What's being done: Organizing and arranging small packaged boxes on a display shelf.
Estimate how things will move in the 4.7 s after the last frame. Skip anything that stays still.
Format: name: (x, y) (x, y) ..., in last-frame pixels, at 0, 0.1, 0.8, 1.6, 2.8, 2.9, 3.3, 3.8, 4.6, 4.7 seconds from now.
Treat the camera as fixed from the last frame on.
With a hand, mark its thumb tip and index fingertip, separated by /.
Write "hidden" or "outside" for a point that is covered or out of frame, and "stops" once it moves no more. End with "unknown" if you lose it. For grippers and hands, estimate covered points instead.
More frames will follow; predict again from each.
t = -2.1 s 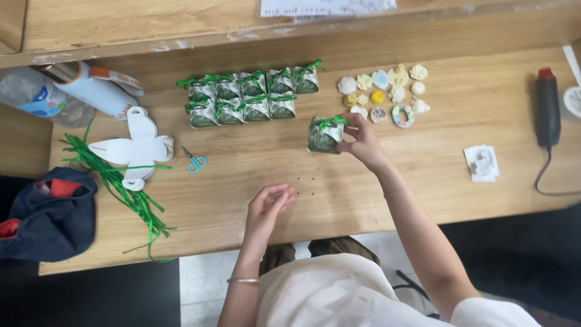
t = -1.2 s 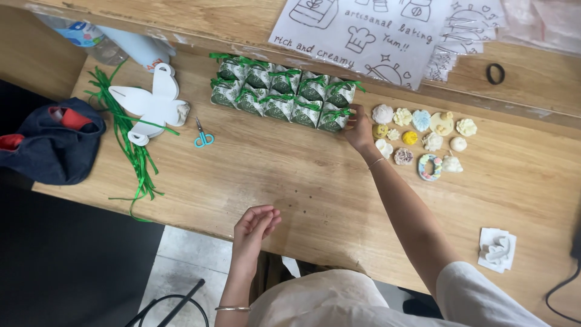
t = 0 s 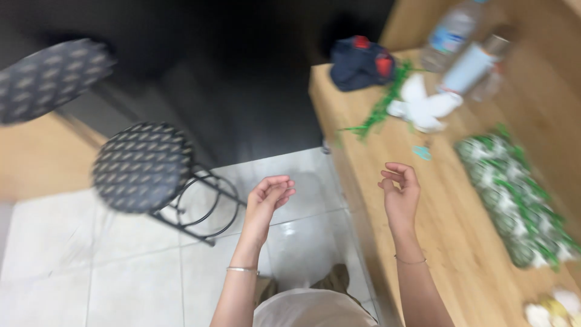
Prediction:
left hand: (282, 185)/(288, 179) (241, 187)/(248, 180) outside outside unknown
right hand: (386, 179)/(387, 166) (346, 168)/(345, 157) (57, 210)/(44, 207) outside unknown

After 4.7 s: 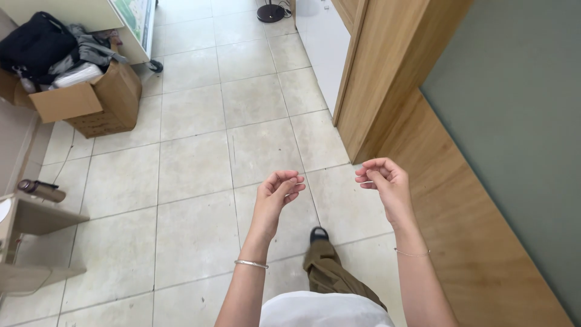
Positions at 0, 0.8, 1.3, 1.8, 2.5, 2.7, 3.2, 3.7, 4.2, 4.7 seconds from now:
left hand: (292, 179)/(296, 175) (263, 20)/(262, 14) outside outside outside outside outside outside outside outside
right hand: (371, 169)/(366, 166) (312, 1)/(310, 1) outside outside outside outside outside outside outside outside

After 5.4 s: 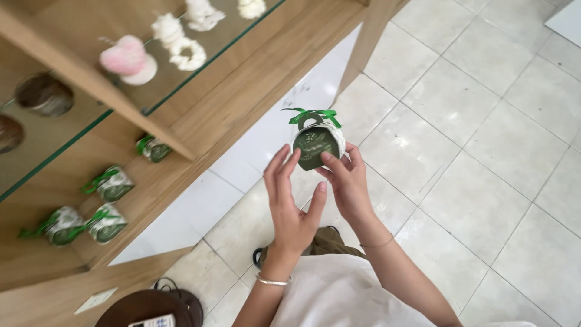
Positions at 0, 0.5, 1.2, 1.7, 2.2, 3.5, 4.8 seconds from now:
green and white gift box with ribbon: (318, 144) (453, 96) (538, 18) outside outside outside outside
left hand: (323, 184)/(295, 150) (453, 122)/(428, 96) (539, 9)/(520, 13) outside outside outside outside
right hand: (329, 156)/(332, 143) (426, 134)/(481, 94) (556, 23)/outside outside outside outside outside

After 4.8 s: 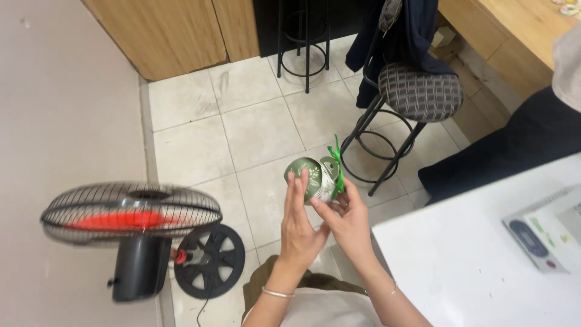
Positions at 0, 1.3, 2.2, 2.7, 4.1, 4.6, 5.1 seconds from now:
green and white gift box with ribbon: (311, 179) outside outside outside outside outside outside
left hand: (329, 212)/(296, 179) outside outside outside outside outside outside
right hand: (315, 203)/(330, 175) outside outside outside outside outside outside

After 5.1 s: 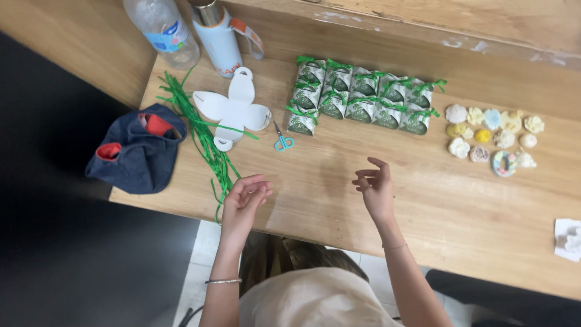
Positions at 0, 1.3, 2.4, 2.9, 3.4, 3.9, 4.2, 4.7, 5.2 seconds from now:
left hand: (262, 188)/(262, 178) outside outside outside outside outside outside outside outside
right hand: (362, 177)/(370, 160) outside outside outside outside outside outside outside outside

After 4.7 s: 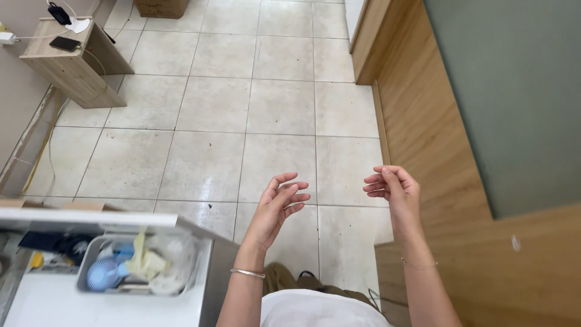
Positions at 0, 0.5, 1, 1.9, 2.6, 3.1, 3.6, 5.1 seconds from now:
left hand: (292, 185)/(296, 175) (288, 41)/(291, 41) outside outside outside outside outside outside
right hand: (386, 168)/(375, 171) (365, 41)/(358, 44) outside outside outside outside outside outside

